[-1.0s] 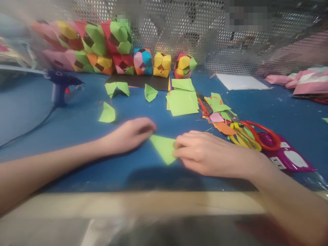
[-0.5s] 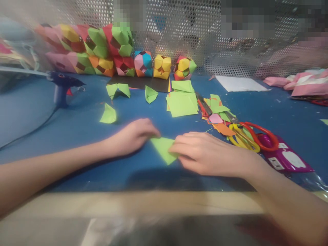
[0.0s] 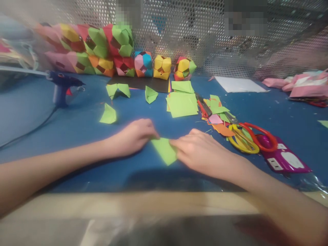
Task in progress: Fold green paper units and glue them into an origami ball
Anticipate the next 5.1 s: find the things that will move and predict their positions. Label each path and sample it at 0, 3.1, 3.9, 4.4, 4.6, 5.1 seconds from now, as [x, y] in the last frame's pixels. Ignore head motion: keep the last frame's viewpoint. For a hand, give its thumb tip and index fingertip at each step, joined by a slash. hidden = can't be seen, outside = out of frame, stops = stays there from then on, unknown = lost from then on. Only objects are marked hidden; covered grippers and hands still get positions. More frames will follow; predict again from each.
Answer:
green folded origami paper: [165, 150] [150, 120] [150, 108] [144, 114] [142, 116] [142, 115]
left hand: [151, 134]/[158, 140] [145, 125]/[147, 109] [142, 115]/[147, 111] [134, 108]/[141, 109] unknown

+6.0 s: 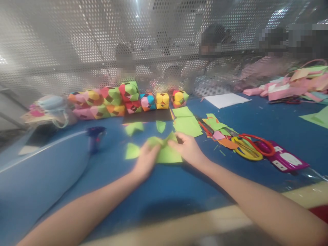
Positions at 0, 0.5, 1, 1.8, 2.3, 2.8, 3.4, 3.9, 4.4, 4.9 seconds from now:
green folded origami paper: [165, 148] [165, 146] [163, 146] [165, 148] [165, 148] [165, 150] [167, 155] stops
right hand: [168, 142]/[167, 143] [169, 143]/[170, 140] [168, 145]/[167, 142] [169, 146]/[166, 144] [169, 145]/[166, 144] [168, 143]/[169, 144] [166, 146]/[166, 150] stops

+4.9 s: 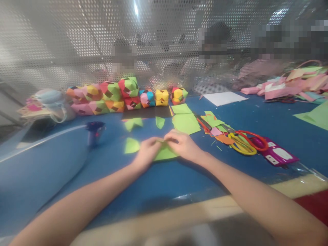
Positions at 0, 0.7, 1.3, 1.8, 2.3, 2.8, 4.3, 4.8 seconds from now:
green folded origami paper: [165, 150] [164, 150] [166, 146] [167, 149] [167, 152] [168, 152] [168, 156] [164, 150]
left hand: [162, 143]/[165, 143] [165, 143]/[165, 141] [163, 141]/[166, 137] [164, 143]/[168, 139] [168, 144]/[169, 143] [167, 144]/[168, 145] [166, 150]/[167, 151] [163, 144]/[162, 147]
right hand: [168, 141]/[164, 144] [168, 145]/[162, 143] [169, 138]/[169, 141] [169, 140]/[167, 143] [169, 142]/[169, 145] [172, 142]/[170, 146] [166, 146]/[167, 150] [166, 138]/[165, 139]

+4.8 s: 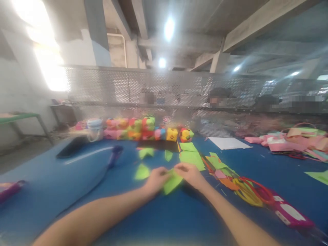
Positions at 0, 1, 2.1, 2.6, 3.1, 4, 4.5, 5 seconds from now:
green folded origami paper: [172, 181] [172, 174] [170, 172] [170, 167] [174, 173] [171, 174] [171, 174] [174, 178]
left hand: [171, 175]/[170, 178] [168, 175]/[169, 174] [166, 174]/[166, 172] [165, 167]/[164, 164] [171, 172]/[170, 169] [168, 170]/[168, 171] [168, 171]/[168, 172] [173, 175]/[173, 174]
right hand: [175, 169]/[174, 171] [178, 166]/[181, 176] [184, 160]/[181, 171] [178, 162]/[175, 168] [179, 166]/[177, 169] [177, 171]/[173, 171] [175, 170]/[173, 169] [175, 170]/[175, 172]

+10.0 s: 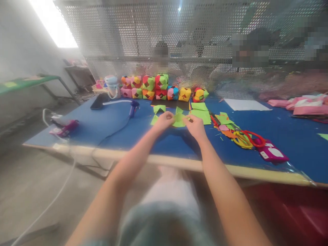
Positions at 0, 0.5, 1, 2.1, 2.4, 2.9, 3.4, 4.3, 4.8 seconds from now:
left hand: [177, 120]/[174, 119] [177, 120]/[176, 120] [176, 120]/[175, 119] [176, 122]/[175, 120] [176, 122]/[176, 121] [178, 122]/[177, 122] [175, 123]/[177, 120] [178, 124]/[178, 123] [180, 126]/[178, 125]

